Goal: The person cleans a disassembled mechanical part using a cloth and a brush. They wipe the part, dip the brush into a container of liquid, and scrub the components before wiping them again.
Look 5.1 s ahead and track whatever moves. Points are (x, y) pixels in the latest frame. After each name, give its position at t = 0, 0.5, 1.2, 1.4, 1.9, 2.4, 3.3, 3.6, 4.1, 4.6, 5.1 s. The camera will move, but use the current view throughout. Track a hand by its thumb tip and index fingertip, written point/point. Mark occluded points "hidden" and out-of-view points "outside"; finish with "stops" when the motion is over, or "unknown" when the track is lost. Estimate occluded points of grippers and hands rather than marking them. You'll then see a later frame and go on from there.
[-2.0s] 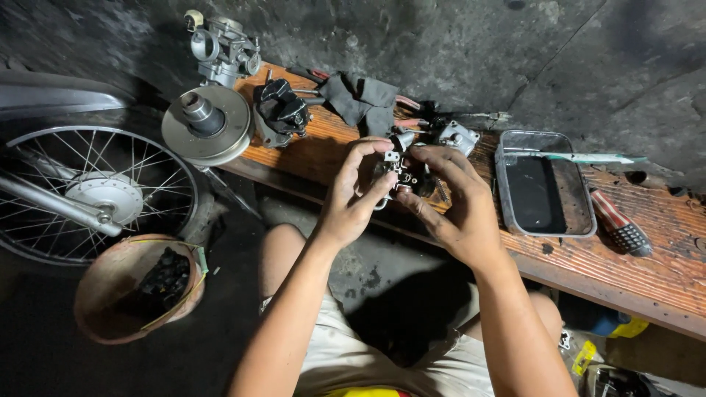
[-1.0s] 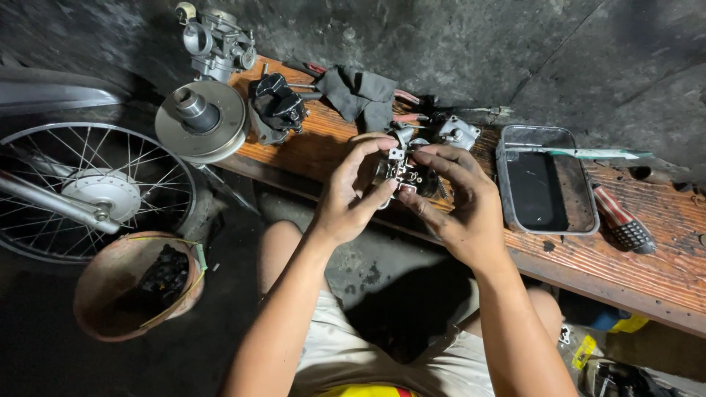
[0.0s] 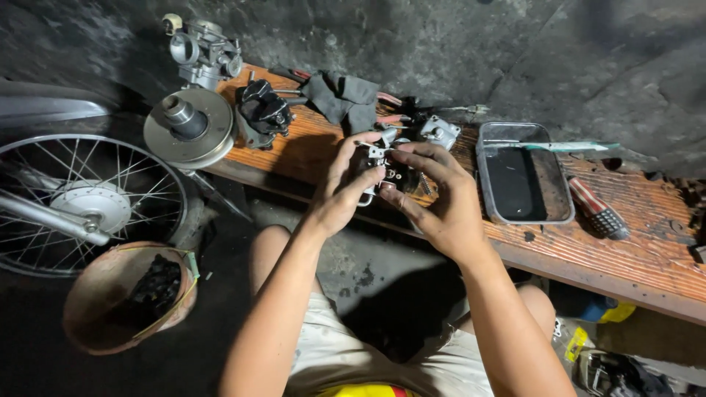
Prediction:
small metal carburetor body with brown floats: (387, 173) (389, 175) (411, 175) (411, 174) (407, 172) (404, 170) (405, 167) stops
screwdriver with stars-and-stripes handle: (590, 204) (590, 204) (613, 213) (656, 229) (492, 218) (483, 214) (495, 206) (498, 203) stops
left hand: (386, 170)/(380, 134) (393, 179)/(385, 137) (418, 190)/(421, 142) (421, 187)/(420, 145) (422, 181)/(413, 154) (421, 179)/(411, 154) (418, 182)/(412, 150) stops
right hand: (378, 193)/(392, 153) (597, 202)/(611, 192) (616, 239)/(630, 211) (665, 248)/(682, 234) (506, 235)/(519, 219) (492, 229)/(507, 214) (530, 213)/(530, 212) (537, 210)/(549, 233) (539, 229)/(544, 194) (549, 206)/(535, 211) (555, 199)/(539, 216)

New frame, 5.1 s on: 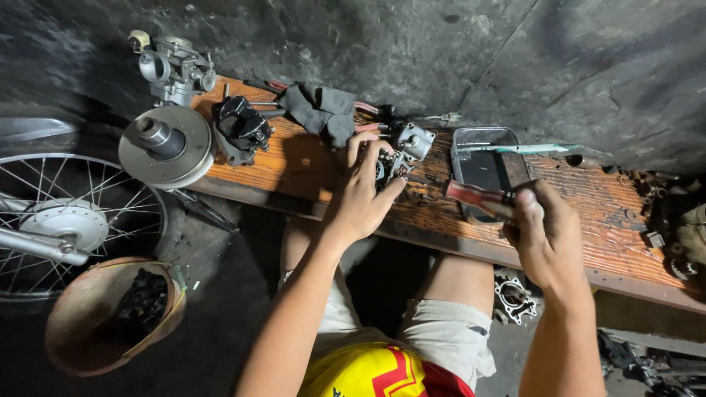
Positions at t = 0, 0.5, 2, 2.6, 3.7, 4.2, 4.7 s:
small metal carburetor body with brown floats: (388, 167) (389, 166) (391, 167) (390, 169) (391, 165) (362, 164) (348, 151)
screwdriver with stars-and-stripes handle: (474, 196) (475, 194) (474, 196) (473, 193) (576, 213) (547, 204) (544, 201)
left hand: (400, 183)/(392, 152) (402, 182)/(391, 151) (402, 182)/(394, 152) (400, 182)/(392, 153) (402, 175)/(392, 145) (359, 160)/(355, 137) (334, 146)/(308, 131)
right hand: (526, 194)/(512, 210) (523, 189)/(512, 209) (512, 199)/(503, 197) (496, 209)/(510, 191) (586, 239)/(598, 218) (536, 223)/(556, 198) (579, 228)/(588, 213)

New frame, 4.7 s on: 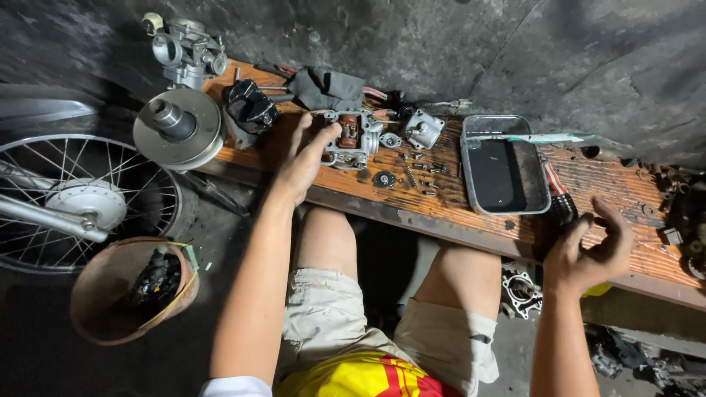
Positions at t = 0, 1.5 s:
left hand: (334, 132)/(311, 118) (369, 167)/(319, 110)

